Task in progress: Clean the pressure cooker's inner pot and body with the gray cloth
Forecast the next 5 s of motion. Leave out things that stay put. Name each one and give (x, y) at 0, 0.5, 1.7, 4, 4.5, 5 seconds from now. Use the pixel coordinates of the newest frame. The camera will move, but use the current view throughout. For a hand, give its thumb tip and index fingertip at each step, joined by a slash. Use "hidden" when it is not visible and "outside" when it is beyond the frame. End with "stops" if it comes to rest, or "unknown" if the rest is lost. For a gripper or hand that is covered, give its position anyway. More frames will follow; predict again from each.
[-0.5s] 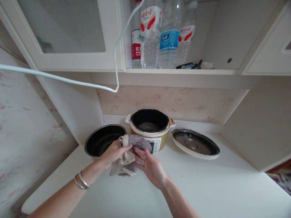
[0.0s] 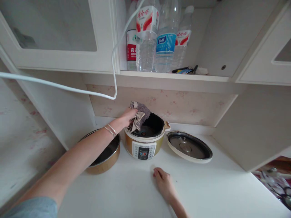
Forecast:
gray patterned cloth: (139, 116) (155, 123) (145, 117) (157, 123) (136, 127) (146, 120)
left hand: (141, 110)/(140, 111) (159, 126)/(159, 123) (140, 122)/(140, 122) (156, 124)/(156, 123) (133, 126)/(135, 126) (141, 120)/(143, 124)

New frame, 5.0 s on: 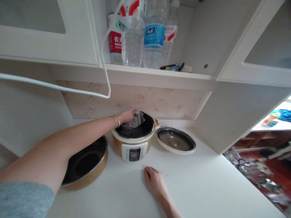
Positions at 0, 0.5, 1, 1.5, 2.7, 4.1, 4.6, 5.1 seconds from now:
gray patterned cloth: (135, 120) (140, 117) (127, 129) (146, 123) (129, 124) (141, 126) (144, 120) (137, 130)
left hand: (130, 120)/(132, 124) (135, 120)/(137, 123) (134, 123)/(133, 120) (148, 119)/(149, 117) (127, 122)/(126, 125) (143, 130)/(142, 132) (146, 116)/(146, 116) (130, 130)/(133, 130)

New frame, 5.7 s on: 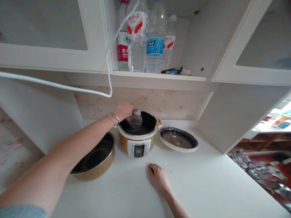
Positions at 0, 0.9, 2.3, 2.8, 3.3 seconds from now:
gray patterned cloth: (135, 120) (174, 180) (178, 177) stops
gold and black inner pot: (94, 156) (94, 156) (89, 156) (78, 147) (120, 108)
left hand: (130, 110)/(131, 109) (173, 209)/(174, 192) (69, 168)/(64, 160) (47, 166)/(43, 154) (95, 110)/(97, 99)
right hand: (150, 167)/(148, 169) (182, 179)/(182, 178) unknown

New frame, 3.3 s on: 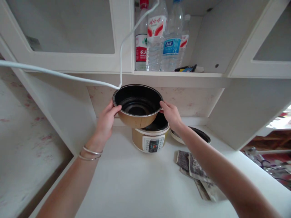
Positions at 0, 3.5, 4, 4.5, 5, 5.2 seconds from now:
gold and black inner pot: (138, 105) (149, 121) stops
pressure cooker lid: (196, 135) hidden (191, 130) (180, 123) (158, 117) (155, 117)
left hand: (121, 107)/(120, 98) (129, 117)/(130, 115) stops

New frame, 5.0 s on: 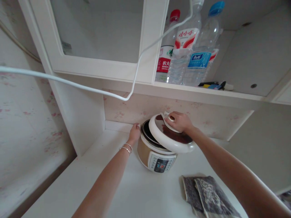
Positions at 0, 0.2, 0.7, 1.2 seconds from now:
pressure cooker lid: (171, 133) (167, 131) (163, 131) (161, 131)
right hand: (166, 118)/(169, 119) (162, 117)/(166, 117) (156, 119)/(160, 118) (155, 119)/(157, 119)

